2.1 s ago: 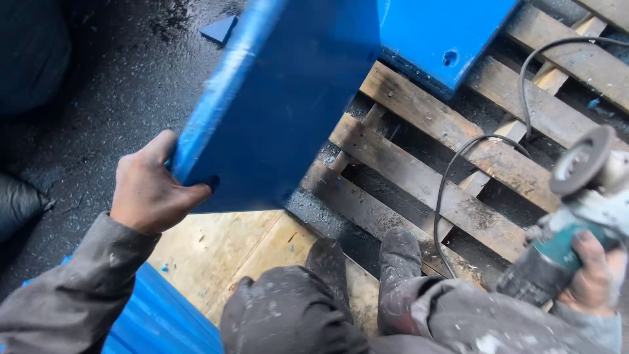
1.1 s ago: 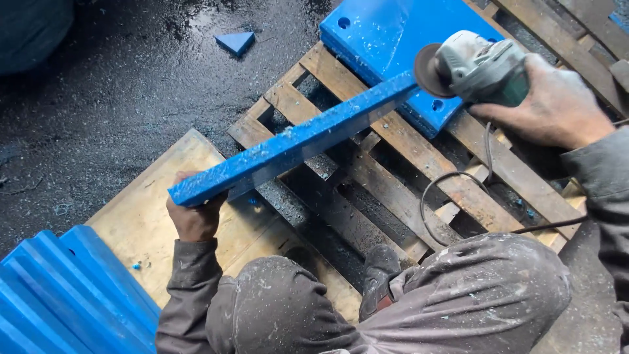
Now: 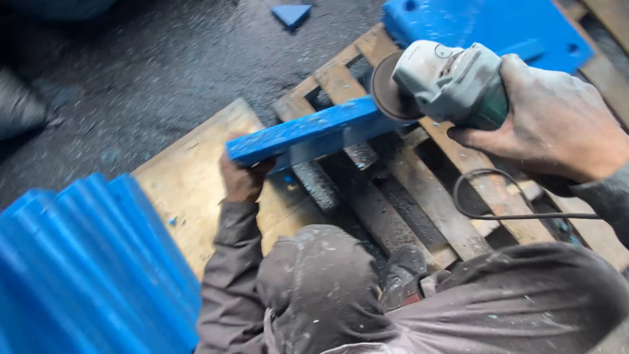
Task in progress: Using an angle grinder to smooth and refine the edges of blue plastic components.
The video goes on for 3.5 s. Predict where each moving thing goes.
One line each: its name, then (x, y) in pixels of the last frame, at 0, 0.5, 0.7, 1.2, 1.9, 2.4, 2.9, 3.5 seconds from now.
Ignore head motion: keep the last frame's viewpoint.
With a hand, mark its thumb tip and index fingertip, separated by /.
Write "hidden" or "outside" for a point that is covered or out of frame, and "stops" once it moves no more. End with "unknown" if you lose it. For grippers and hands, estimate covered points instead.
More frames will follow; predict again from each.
blue plastic plate with corner holes: (359, 126) (307, 132) (308, 129) (290, 138) (312, 125) (261, 138) (379, 109) (386, 109)
corded angle grinder: (477, 96) (376, 96) (381, 101) (374, 99) (420, 93) (348, 110) (479, 87) outside
left hand: (266, 150)/(258, 142) (281, 149)/(260, 138) (282, 150)/(259, 136) (279, 150)/(259, 135) (280, 149)/(259, 136) (279, 148)/(260, 134) (278, 141)/(266, 136) (283, 144)/(266, 129)
right hand: (461, 137)/(510, 84) (364, 139)/(378, 70) (364, 148)/(374, 87) (379, 146)/(376, 92) (414, 143)/(415, 90) (368, 145)/(387, 86) unknown

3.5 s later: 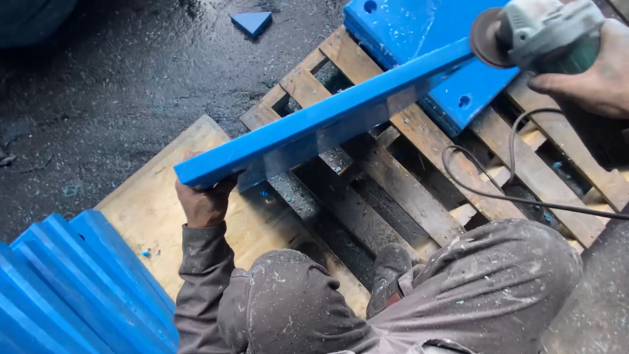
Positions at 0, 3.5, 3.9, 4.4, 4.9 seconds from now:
blue plastic plate with corner holes: (339, 120) (346, 144) (341, 141) (296, 128) (407, 153)
corded angle grinder: (570, 47) hidden (581, 129) (606, 152) (577, 155)
left hand: (237, 170)/(216, 158) (220, 193)/(216, 190) (258, 202)/(204, 149) (439, 84)/(429, 37) (398, 153)/(388, 105)

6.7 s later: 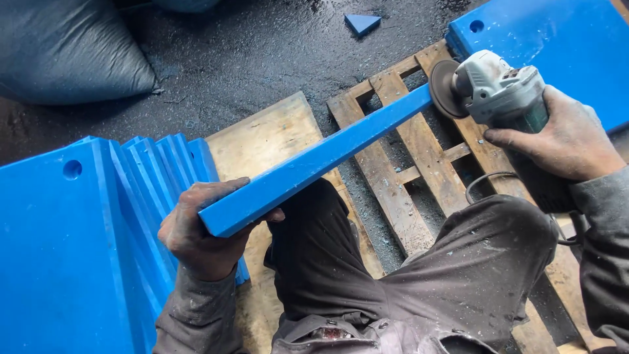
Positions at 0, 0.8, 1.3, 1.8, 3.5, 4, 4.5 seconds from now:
blue plastic plate with corner holes: (329, 154) (337, 168) (535, 80) (426, 115) (400, 116) (409, 103) (463, 117)
corded angle grinder: (516, 113) (525, 126) hidden hidden (379, 60) (571, 175) outside
left hand: (268, 199)/(237, 185) (274, 207)/(247, 199) (466, 98)/(431, 46) (336, 96)/(320, 84) (342, 99)/(318, 70) (354, 104)/(334, 85) (378, 119)/(364, 69)
right hand: (489, 140)/(520, 101) (496, 150)/(529, 113) unknown

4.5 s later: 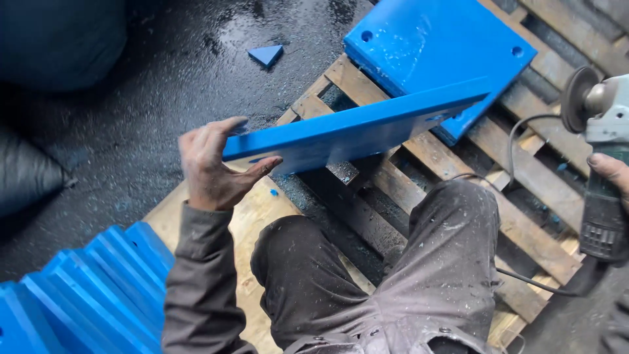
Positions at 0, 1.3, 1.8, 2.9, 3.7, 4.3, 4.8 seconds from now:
blue plastic plate with corner holes: (356, 130) (423, 157) (371, 155) (324, 165) (355, 152) (339, 173) (404, 125)
corded angle grinder: (607, 157) (594, 275) outside (297, 144) (616, 174) (565, 258) (602, 224)
left hand: (282, 157)/(246, 119) (290, 162)/(264, 142) (273, 167)/(244, 147) (270, 157)/(244, 135) (248, 170)/(234, 149) (449, 162)/(448, 145) (398, 133)/(374, 75)
right hand: (592, 170)/(592, 165) (616, 260)/(595, 260) (613, 244)/(625, 234) (309, 179)/(316, 125) (579, 205)/(611, 174) (551, 259)/(566, 246) unknown

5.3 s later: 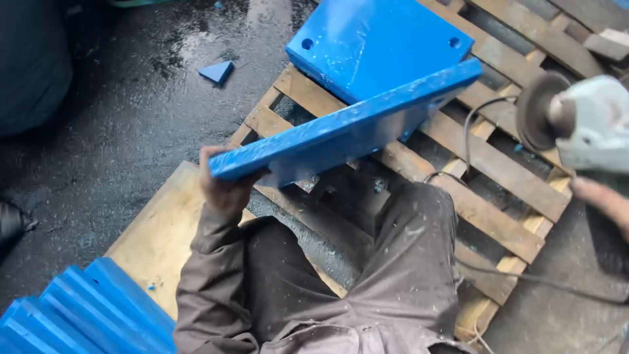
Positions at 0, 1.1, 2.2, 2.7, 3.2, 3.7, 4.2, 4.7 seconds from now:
blue plastic plate with corner holes: (349, 130) (294, 151) (294, 167) (313, 127) (349, 117) (289, 147) (279, 154) (332, 128)
corded angle grinder: (595, 138) (382, 109) (288, 128) (432, 64) (408, 79) (365, 106) (371, 115) (603, 57)
left hand: (269, 165)/(236, 144) (256, 168)/(232, 158) (259, 171)/(236, 149) (254, 167)/(231, 152) (262, 158)/(238, 151) (257, 168)/(232, 160) (254, 170)/(233, 159) (253, 171)/(230, 158)
right hand: (573, 176)/(576, 145) (385, 155)/(388, 97) (294, 169)/(281, 110) (450, 127)/(442, 96) unknown

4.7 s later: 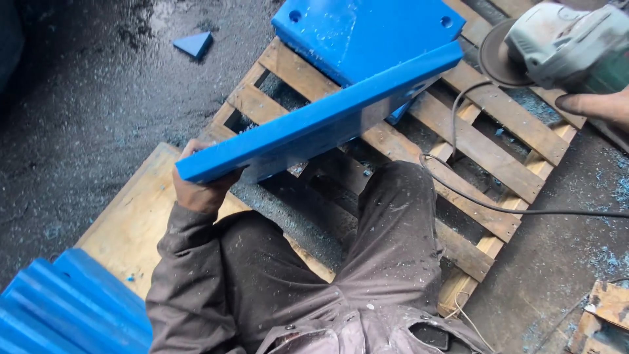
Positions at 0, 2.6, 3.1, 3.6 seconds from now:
blue plastic plate with corner holes: (324, 123) (307, 129) (325, 141) (313, 132)
corded angle grinder: (585, 54) (269, 64) (429, 80) (553, 93)
left hand: (244, 167)/(219, 153) (236, 179)/(223, 162) (232, 190)/(222, 176) (220, 180)/(190, 148)
right hand: (555, 106)/(557, 76) (295, 91)/(277, 40) unknown

